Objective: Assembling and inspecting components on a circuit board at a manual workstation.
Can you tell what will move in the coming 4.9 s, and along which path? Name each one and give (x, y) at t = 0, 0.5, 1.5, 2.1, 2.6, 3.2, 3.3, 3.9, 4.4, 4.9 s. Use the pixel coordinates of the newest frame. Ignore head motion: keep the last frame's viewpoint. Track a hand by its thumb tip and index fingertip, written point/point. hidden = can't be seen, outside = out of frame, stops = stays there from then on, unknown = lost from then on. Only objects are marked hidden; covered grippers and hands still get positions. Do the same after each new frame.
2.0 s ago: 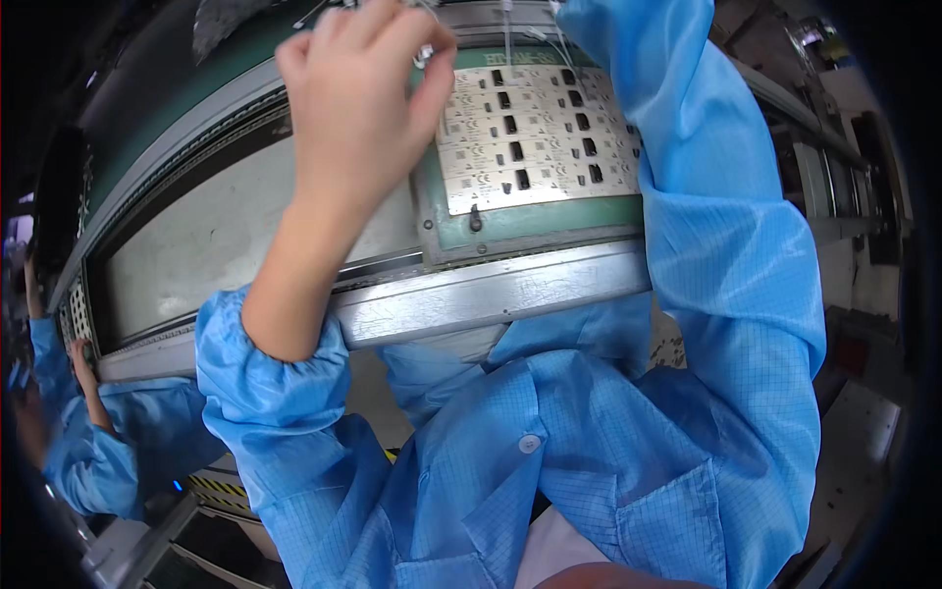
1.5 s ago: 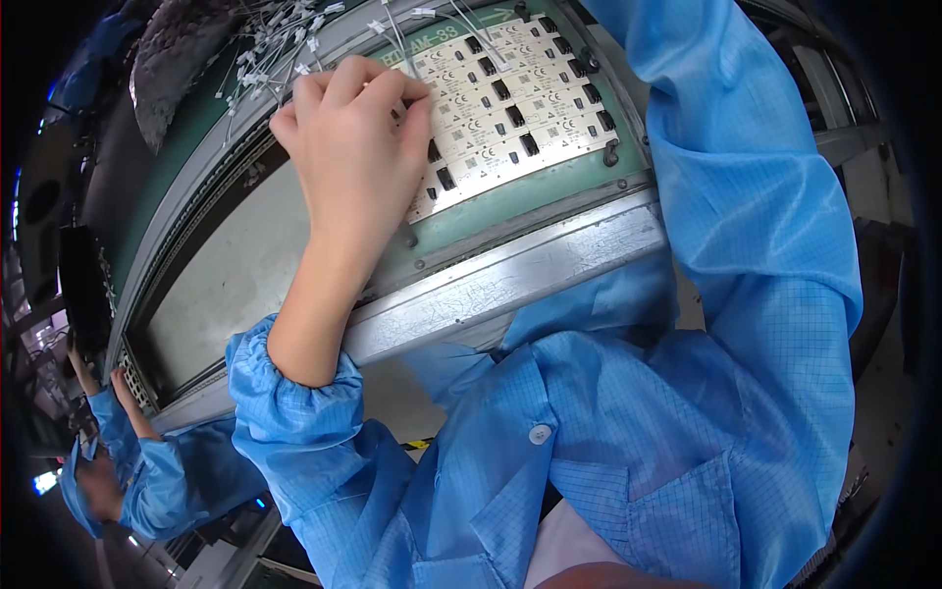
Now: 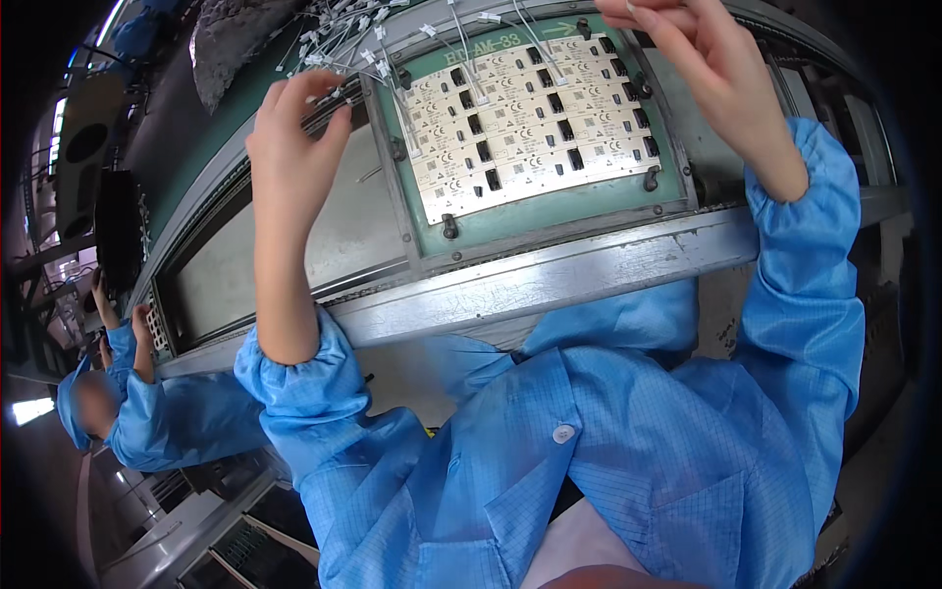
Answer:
gray wire with white connector: (630, 7) (587, 63) (558, 62) hidden hidden hidden hidden hidden hidden hidden
gray wire with white connector: hidden (293, 66) (354, 141) (391, 121) (401, 103) (371, 127) (372, 132) (395, 140) stops
gray wire with white connector: hidden hidden hidden hidden hidden hidden hidden (451, 60) (464, 83) (459, 82)
left hand: (341, 105)/(340, 81) (312, 59)/(307, 40) (362, 203)/(365, 194) (401, 171)/(398, 163) (412, 166)/(410, 156) (383, 193)/(387, 182) (384, 195)/(388, 187) (342, 156)/(346, 136) (312, 81)/(312, 65) (241, 56)/(247, 48)
right hand: (640, 4)/outside (620, 108)/(619, 102) (629, 130)/(601, 115) (348, 75)/(341, 76) outside outside outside (490, 99)/(489, 85) (503, 122)/(500, 115) (518, 126)/(505, 120)

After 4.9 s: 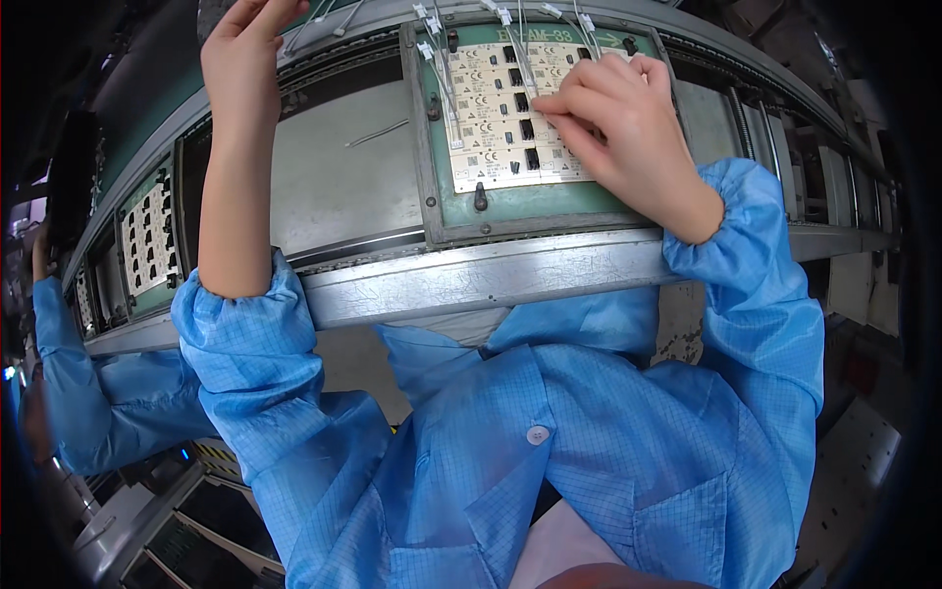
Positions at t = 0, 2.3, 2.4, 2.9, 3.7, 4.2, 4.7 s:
gray wire with white connector: hidden hidden hidden (610, 49) (606, 86) (604, 88) (602, 78)
left hand: outside (380, 173)/(408, 129) (275, 42)/(293, 3) (296, 49)/(313, 17) outside outside (527, 137)/(558, 117)
right hand: (557, 115)/(547, 107) (684, 16)/(669, 7) (773, 109)/(762, 89) (640, 113)/(640, 96) (620, 134)/(621, 128) (630, 153)/(617, 139) (637, 123)/(614, 106)

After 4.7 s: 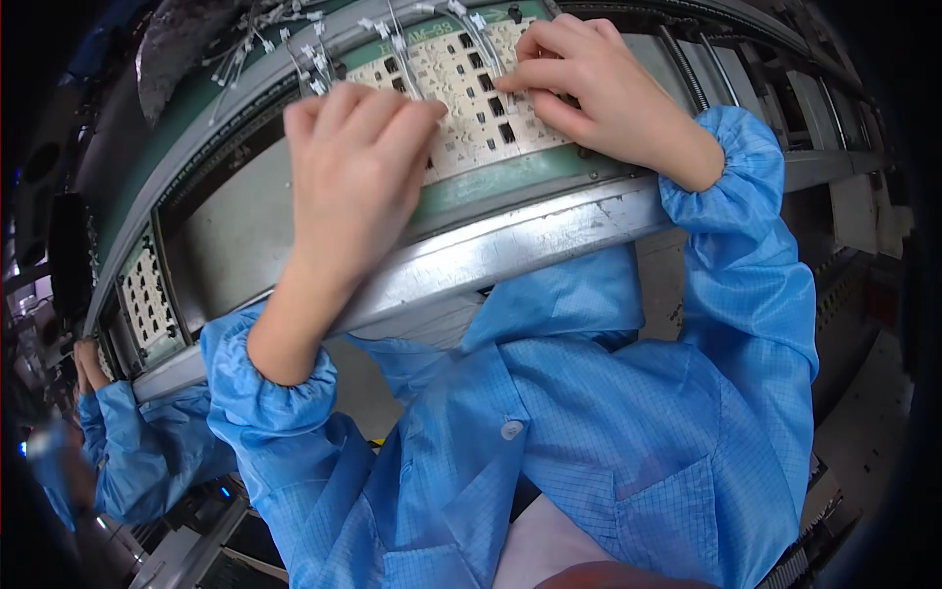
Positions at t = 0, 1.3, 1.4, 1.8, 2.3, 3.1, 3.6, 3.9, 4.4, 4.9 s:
gray wire with white connector: (417, 77) (422, 82) (432, 81) (439, 81) (426, 91) (426, 91) (426, 91) (426, 91) (426, 91) hidden
gray wire with white connector: hidden (221, 5) outside outside (533, 47) (525, 79) (556, 31) (518, 82) (519, 84) (509, 93)
left hand: (421, 143)/(439, 118) (415, 145)/(412, 136) (418, 140)/(415, 134) (474, 185)/(453, 140) (209, 122)/(203, 93) (229, 88)/(225, 81) (207, 55)/(205, 45) (161, 48)/(157, 40) (312, 60)/(337, 17) (446, 166)/(463, 139)
right hand: (537, 95)/(510, 85) outside outside outside (590, 101)/(578, 80) (568, 122)/(568, 110) (615, 71)/(604, 53) (548, 131)/(546, 123) (543, 136)/(543, 130) (575, 153)/(536, 144)

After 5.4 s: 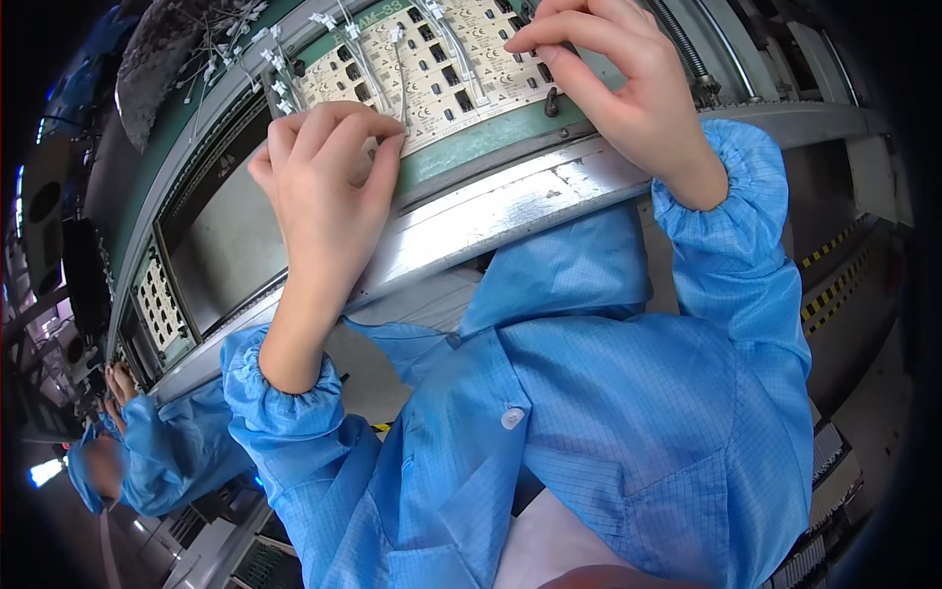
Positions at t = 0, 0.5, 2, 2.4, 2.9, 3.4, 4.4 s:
gray wire with white connector: (402, 81) (393, 83) (389, 101) stops
left hand: (392, 142)/(392, 129) (384, 143)/(385, 139) (351, 57)/(344, 42) (379, 1)/outside outside outside outside
right hand: (549, 58)/(520, 47) (561, 52)/(533, 42) outside outside outside outside outside

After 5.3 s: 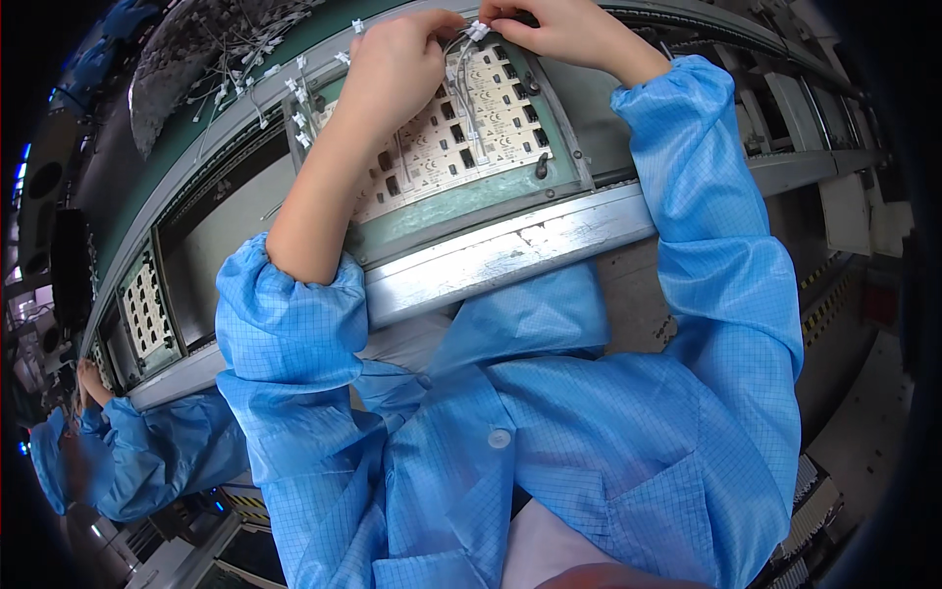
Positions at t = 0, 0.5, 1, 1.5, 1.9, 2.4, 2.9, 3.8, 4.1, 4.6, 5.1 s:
left hand: (436, 33)/(464, 16) (326, 46)/(319, 38) (377, 47)/(392, 20) (378, 49)/(398, 28) (283, 78)/(271, 75) (311, 82)/(313, 60) (302, 84)/(312, 61) (304, 86)/(323, 64) (308, 86)/(321, 67) (306, 92)/(321, 76) (247, 93)/(262, 71)
right hand: (499, 27)/(489, 21) outside (435, 21)/(418, 24) (433, 38)/(428, 38) (425, 25)/(415, 16) (359, 45)/(348, 43) (344, 63)/(344, 65) (366, 67)/(360, 73) (355, 59)/(351, 63) (351, 64)/(345, 68) (359, 59)/(343, 64)

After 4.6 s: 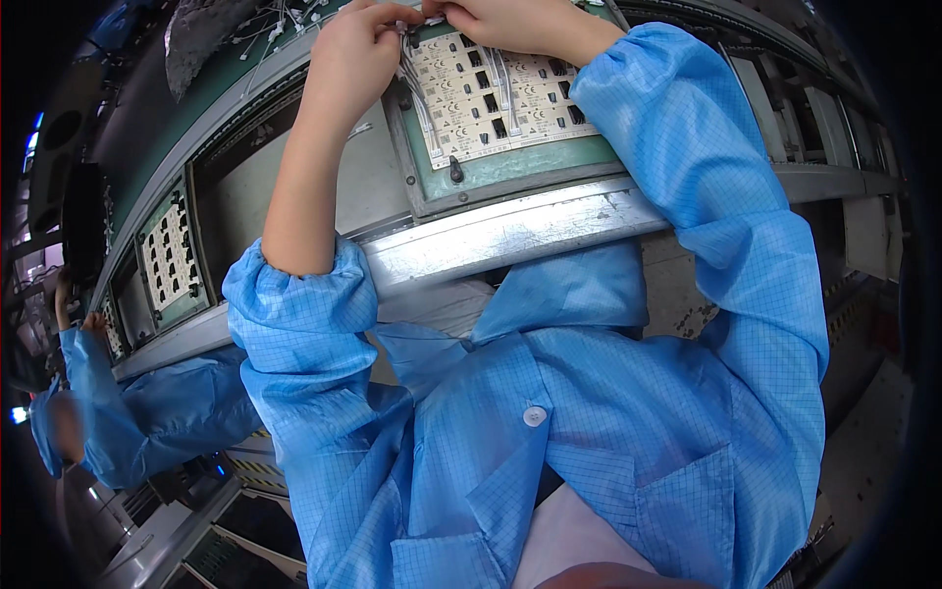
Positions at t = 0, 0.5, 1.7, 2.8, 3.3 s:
green carrier with cream circuit board: (524, 91) (524, 91) (573, 71) (813, 108) (843, 120)
left hand: (396, 29)/(411, 17) (323, 23)/(340, 6) (289, 130)/(283, 129) (295, 146)/(297, 137) (266, 171)/(266, 169)
right hand: (446, 11)/(437, 14) (455, 7)/(434, 11) (498, 146)/(513, 147) (805, 135)/(813, 102) (839, 146)/(852, 130)

